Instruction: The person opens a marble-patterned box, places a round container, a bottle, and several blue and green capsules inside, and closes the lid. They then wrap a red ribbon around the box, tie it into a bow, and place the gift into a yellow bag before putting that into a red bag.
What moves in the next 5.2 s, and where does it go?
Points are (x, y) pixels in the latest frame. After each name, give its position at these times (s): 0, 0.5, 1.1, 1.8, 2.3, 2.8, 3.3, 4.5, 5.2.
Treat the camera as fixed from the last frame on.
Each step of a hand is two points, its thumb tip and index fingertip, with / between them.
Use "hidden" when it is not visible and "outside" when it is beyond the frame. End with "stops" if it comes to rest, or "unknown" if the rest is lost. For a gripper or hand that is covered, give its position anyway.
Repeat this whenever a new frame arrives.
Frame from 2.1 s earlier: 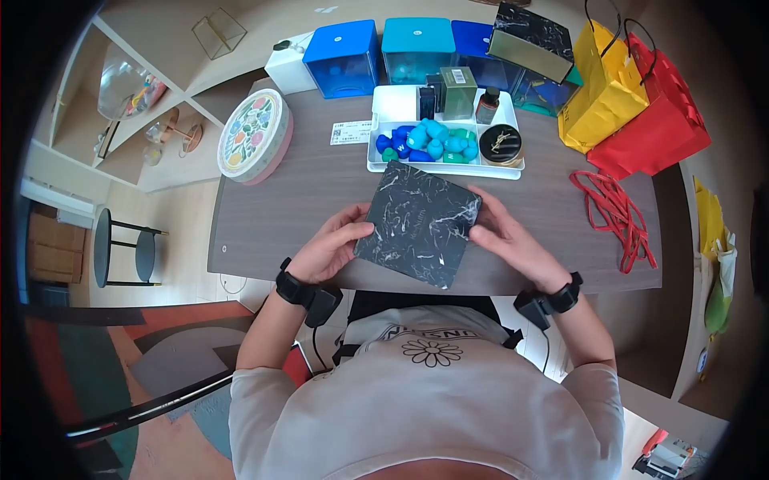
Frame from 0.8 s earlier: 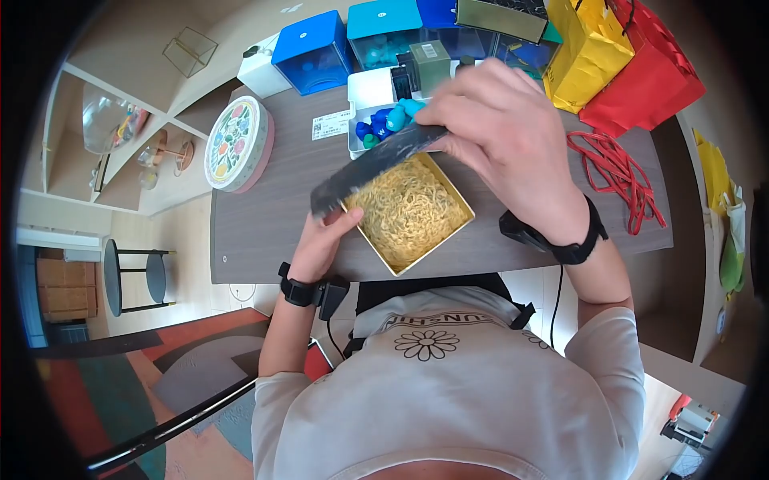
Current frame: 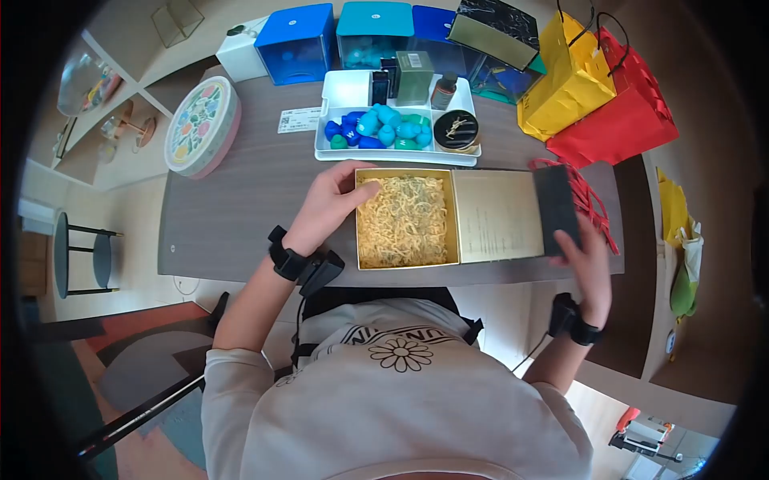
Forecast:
round black compact with gold logo: (457, 130) (457, 130) (458, 129) (396, 219) (407, 218) (398, 224) (393, 223) (389, 221) (387, 223)
small brown bottle with grey label: (445, 92) (445, 92) (445, 92) (445, 92) (444, 91) (446, 177) (424, 212) (427, 225) (426, 225)
left hand: (376, 186)/(378, 169) (356, 210)/(349, 182) (357, 211)/(349, 181) (357, 213)/(347, 180) (396, 252)/(412, 196) (390, 255)/(412, 193) (379, 254)/(399, 194) (379, 247)/(387, 191) (374, 134)/(382, 111)
right hand: (560, 234)/(564, 209) (519, 202)/(526, 168) (462, 128)/(476, 125) (409, 218)/(406, 190) (442, 91)/(449, 73) (451, 171)/(446, 155) (428, 210)/(429, 177) (435, 248)/(411, 194) (427, 134)/(425, 118)

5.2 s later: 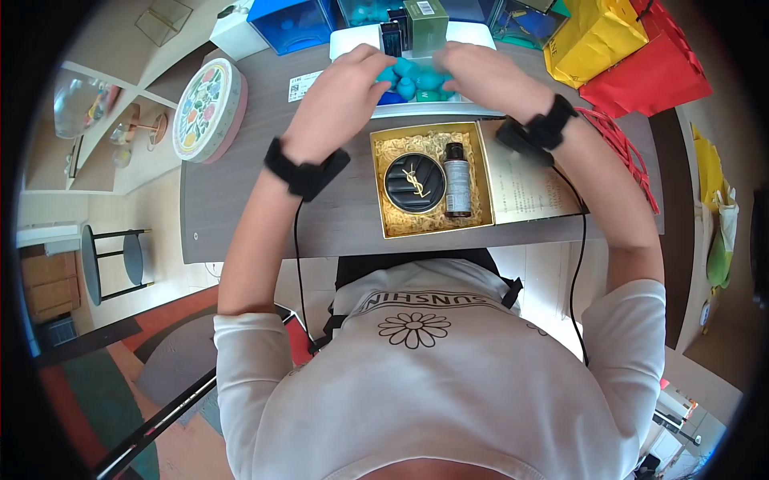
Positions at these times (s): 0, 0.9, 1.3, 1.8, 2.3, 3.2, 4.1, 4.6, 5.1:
teal capsule: (386, 76) (386, 126) (401, 143) (394, 145) stops
green capsule: (354, 102) (354, 102) (354, 102) (354, 102) (353, 101) (351, 101) (379, 167) (400, 219) (399, 221)
teal capsule: hidden hidden hidden hidden hidden hidden (455, 193) (426, 214) (415, 220)
left hand: (390, 87)/(395, 63) (393, 144)/(393, 115) (399, 154)/(398, 141) (356, 99)/(355, 80) (360, 98)/(352, 76) (352, 101)/(349, 89) (401, 232)/(413, 208) (395, 231)/(402, 209) (395, 232)/(400, 214)
right hand: (449, 84)/(445, 67) (426, 137)/(420, 130) (436, 93)/(429, 79) (413, 71)/(409, 68) (445, 144)/(440, 128) (439, 77)/(427, 71) (451, 209)/(446, 181) (453, 223)/(445, 208) (445, 225)/(434, 210)

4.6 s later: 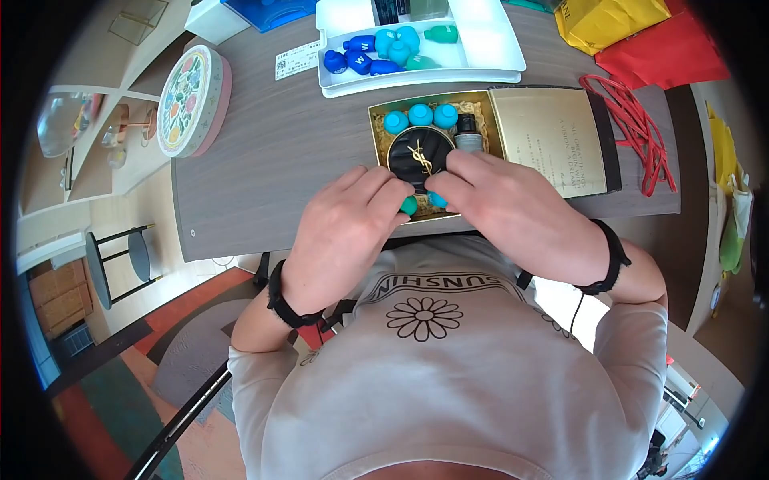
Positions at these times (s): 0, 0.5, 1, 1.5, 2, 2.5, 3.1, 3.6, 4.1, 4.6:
round black compact with gold logo: (421, 157) (421, 157) (421, 157) (421, 157) (438, 161) (435, 156) (429, 155) stops
small brown bottle with grey label: (469, 140) (469, 140) (469, 140) (469, 140) (469, 140) (469, 140) (469, 140) (469, 140) (478, 173) (471, 147)
teal capsule: (445, 116) (445, 116) (445, 116) (445, 116) (445, 116) (445, 116) (451, 124) (474, 98) (499, 189) (456, 197)
teal capsule: (437, 199) (426, 206) (440, 197) (478, 143) (466, 191) (442, 202) (430, 205) stops
left hand: (403, 220)/(410, 196) (403, 220)/(407, 201) (404, 220)/(409, 202) (393, 145)/(395, 126) (430, 190)/(437, 167) (422, 190)/(418, 175) (417, 210)/(423, 196) (436, 197)/(460, 179) (460, 152)/(479, 146) (443, 134)/(475, 121)
right hand: (469, 209)/(460, 192) (459, 211)/(447, 195) (449, 193)/(463, 180) (491, 141)/(499, 125) (478, 191)/(490, 174) (458, 208)/(463, 193) (477, 138)/(466, 127) (490, 94)/(497, 83) (518, 193)/(523, 177) (477, 210)/(468, 191)

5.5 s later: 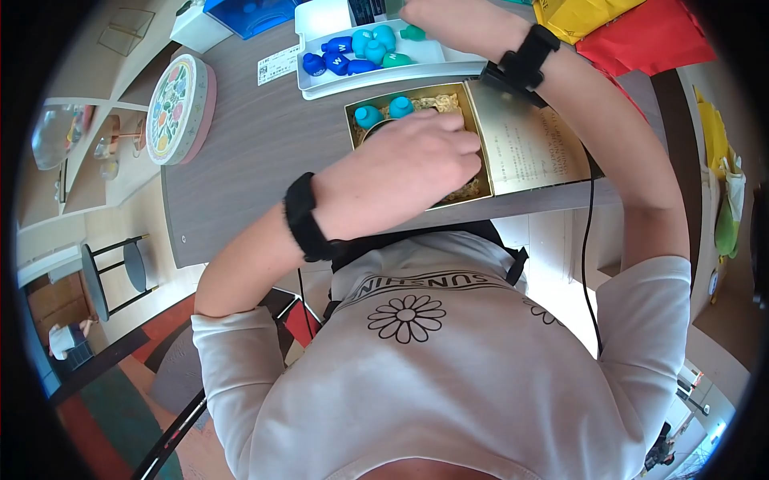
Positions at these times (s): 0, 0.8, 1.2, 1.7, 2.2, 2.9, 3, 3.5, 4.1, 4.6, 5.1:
small brown bottle with grey label: hidden (452, 150) (442, 129) (446, 147) (446, 147) (446, 147) (446, 147) (441, 133) (456, 161) (455, 159) (450, 156)
green capsule: (412, 32) (454, 30) (450, 104) stops
teal capsule: hidden hidden hidden (391, 34) (390, 25) (390, 16) (405, 21) (471, 135) (456, 100) (453, 98) (428, 107)
left hand: (446, 174)/(473, 167) (438, 182)/(469, 171) (449, 194)/(472, 169) (381, 102)/(408, 87) (321, 65)/(330, 43) (374, 108)/(383, 86) (413, 152)/(430, 131) (445, 195)/(472, 168) (450, 169)/(455, 139) (444, 152)/(449, 127) (407, 117)/(407, 102)
right hand: (432, 24)/(434, 24) (463, 34)/(457, 19) (465, 110)/(458, 95) (459, 51)/(449, 29) (364, 28)/(360, 25) (401, 27)/(389, 8) (420, 46)/(405, 21) (480, 143)/(481, 122) (465, 104)/(471, 87) (464, 102)/(474, 85) (444, 101)/(439, 90)

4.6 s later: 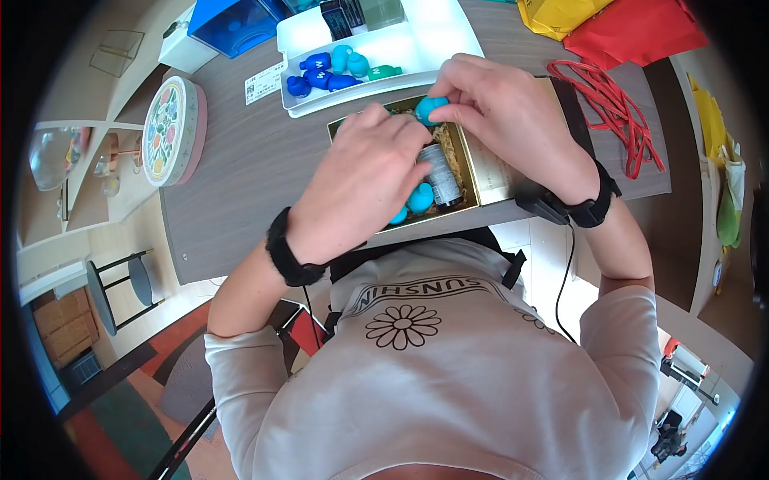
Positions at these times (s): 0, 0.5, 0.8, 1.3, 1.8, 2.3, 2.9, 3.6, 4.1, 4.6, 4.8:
black marble-patterned box: (411, 164) (411, 164) (411, 164) (411, 164) (411, 164) (407, 163) (387, 166) (400, 154) stops
teal capsule: (430, 110) (408, 119) (407, 117) (407, 117) (407, 117) (407, 117) hidden hidden hidden hidden hidden
red ribbon: (613, 113) (613, 113) (613, 113) (613, 113) (613, 113) (613, 113) (613, 113) (613, 113) (612, 113) (652, 90) (707, 100)
left hand: (425, 166)/(428, 141) (385, 134)/(384, 118) (334, 136)/(338, 116) (316, 160)/(322, 132) (330, 163)/(326, 124) (319, 165)/(320, 141) (226, 204)/(236, 178) (345, 188)/(336, 156) (323, 186)/(337, 174) (325, 183)/(336, 170) (318, 183)/(312, 146)
right hand: (443, 113)/(452, 94) (424, 113)/(418, 102) (465, 87)/(455, 79) (475, 142)/(439, 111) (524, 116)/(506, 93) (530, 213)/(540, 183) (439, 233)/(433, 183) (533, 141)/(550, 101) (627, 113)/(641, 113) (697, 95)/(691, 91) unknown

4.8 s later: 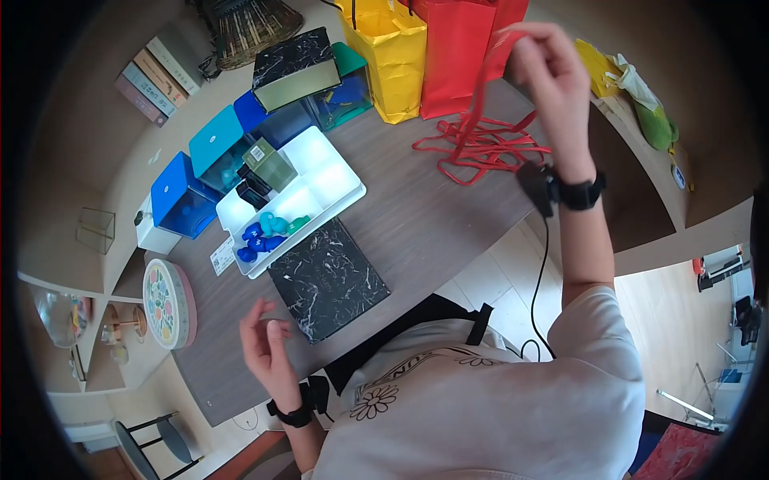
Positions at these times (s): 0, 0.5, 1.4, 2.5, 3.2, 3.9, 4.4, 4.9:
black marble-patterned box: (328, 280) (328, 280) (328, 280) (328, 280) (328, 280) (328, 280) (328, 280) (337, 305)
red ribbon: (481, 90) (342, 276) (300, 356) (142, 426) (227, 417) (275, 440) (280, 321) (308, 333)
left hand: (274, 320)/(263, 298) (282, 320)/(306, 328) unknown
right hand: (515, 43)/(503, 35) (374, 216)/(347, 202) (432, 179)/(425, 175) unknown

